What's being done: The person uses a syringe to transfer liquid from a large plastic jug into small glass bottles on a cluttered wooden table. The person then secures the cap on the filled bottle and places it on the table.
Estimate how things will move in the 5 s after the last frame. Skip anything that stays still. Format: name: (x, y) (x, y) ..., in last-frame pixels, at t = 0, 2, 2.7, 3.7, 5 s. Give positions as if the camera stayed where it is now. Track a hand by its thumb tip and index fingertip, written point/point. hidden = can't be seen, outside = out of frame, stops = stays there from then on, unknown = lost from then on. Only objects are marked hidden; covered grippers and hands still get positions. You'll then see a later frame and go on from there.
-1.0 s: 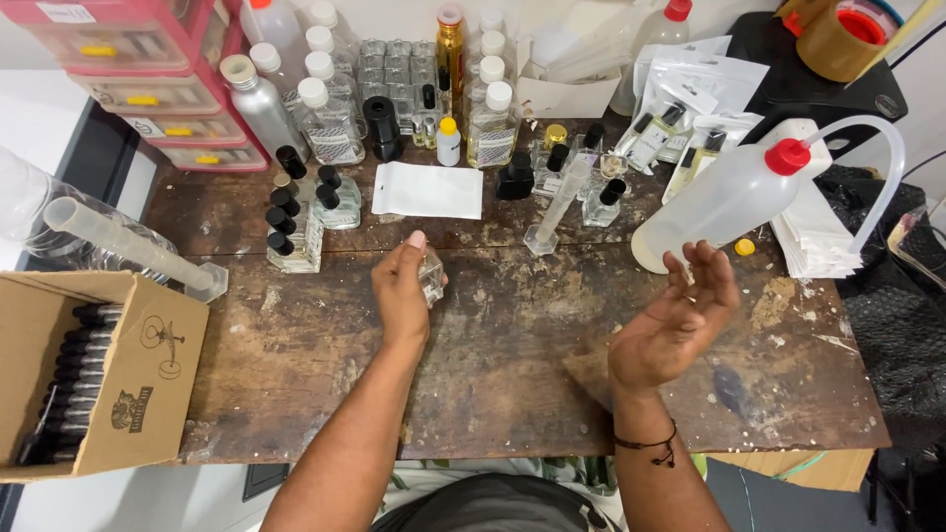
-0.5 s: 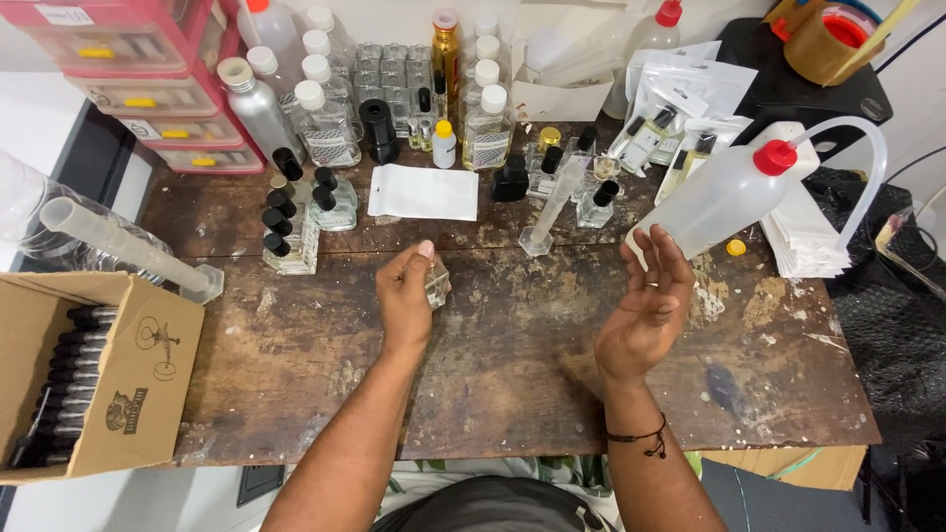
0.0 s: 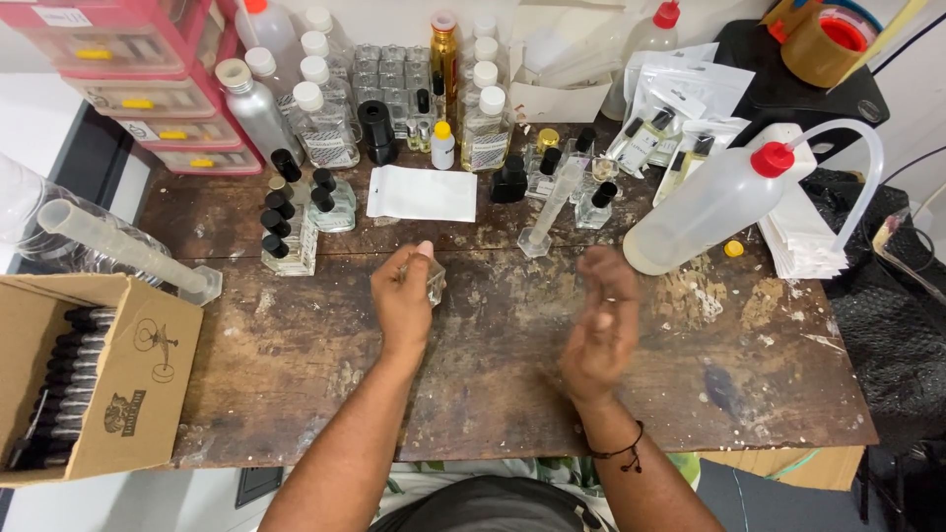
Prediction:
small clear glass perfume bottle with gold sprayer: (433, 281) (481, 306) (531, 406) (402, 259) (323, 237)
left hand: (422, 248)/(436, 271) (469, 265)/(498, 288) (538, 403)/(577, 390) (400, 253)/(390, 254) (444, 297)/(447, 314)
right hand: (610, 310)/(604, 280) (565, 514)/(561, 523) (571, 426)/(580, 383) (404, 268)/(398, 233) (350, 256)/(355, 230)

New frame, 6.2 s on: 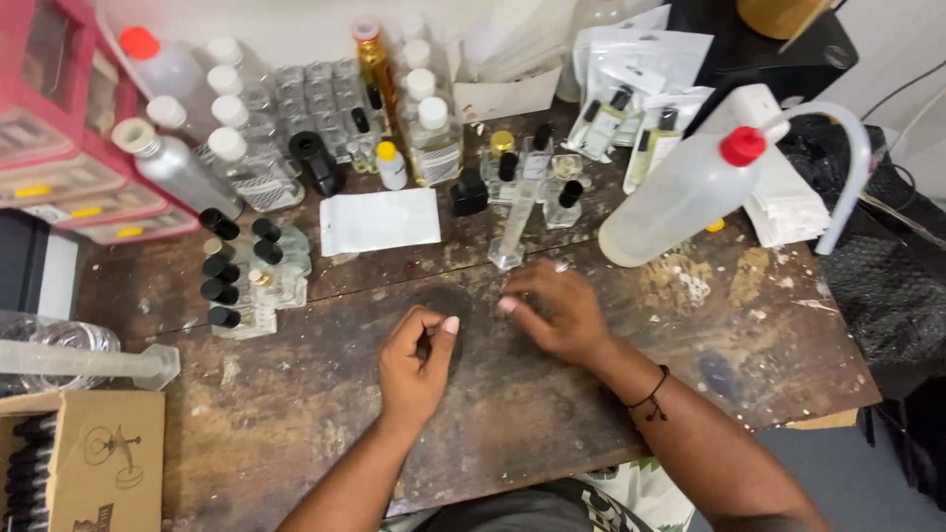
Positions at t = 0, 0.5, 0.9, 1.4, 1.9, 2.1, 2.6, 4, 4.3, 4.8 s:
small plastic graduated cylinder: (516, 225) (516, 225) (516, 225) (515, 225) (512, 244) (526, 252) (525, 256) (516, 255) stops
large plastic wash bottle with red cap and tube: (678, 199) (678, 199) (678, 199) (670, 198) (650, 216) (650, 220) (640, 231) stops
left hand: (450, 317)/(451, 337) (474, 323)/(473, 328) (504, 266)/(482, 238) (515, 252)/(502, 205) (515, 278)/(498, 209) (527, 292)/(515, 218) (527, 291)/(518, 219) (510, 288)/(505, 216) stops
right hand: (502, 305)/(501, 296) (534, 264)/(538, 236) (668, 278)/(697, 270) (656, 241)/(711, 158) (612, 245)/(696, 176) (606, 242)/(701, 184) (598, 253)/(700, 185) (589, 260)/(689, 185) (588, 260)/(685, 186) (593, 255)/(685, 187)

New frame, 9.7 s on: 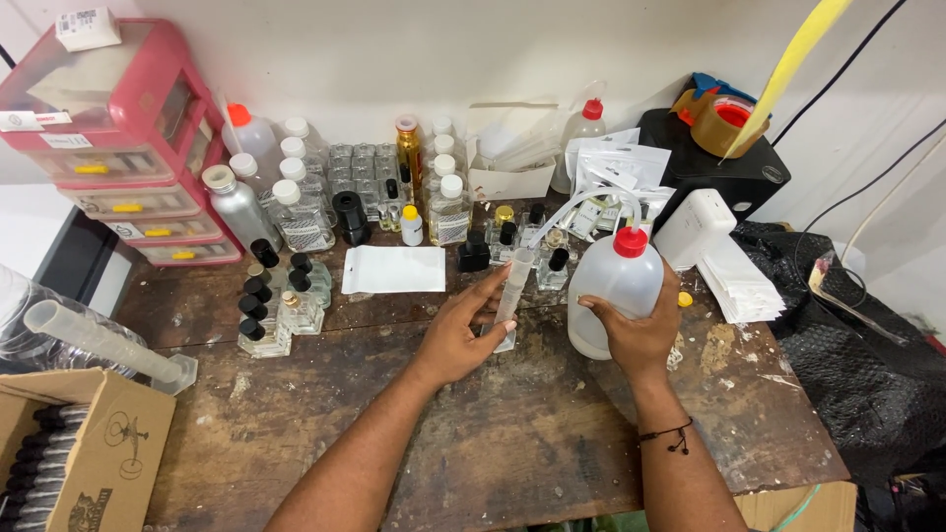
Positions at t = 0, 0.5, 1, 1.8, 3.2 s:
small plastic graduated cylinder: (511, 296) (513, 295) (513, 296) (512, 296) (530, 311)
large plastic wash bottle with red cap and tube: (615, 291) (614, 292) (613, 293) (611, 294) (660, 249)
left hand: (505, 324)/(507, 264) (505, 323)/(507, 264) (506, 324)/(506, 263) (506, 324)/(508, 264) (518, 336)/(524, 285)
right hand: (580, 299)/(654, 253) (579, 299)/(654, 254) (579, 298)/(653, 255) (579, 298)/(651, 255) (521, 331)/(540, 291)

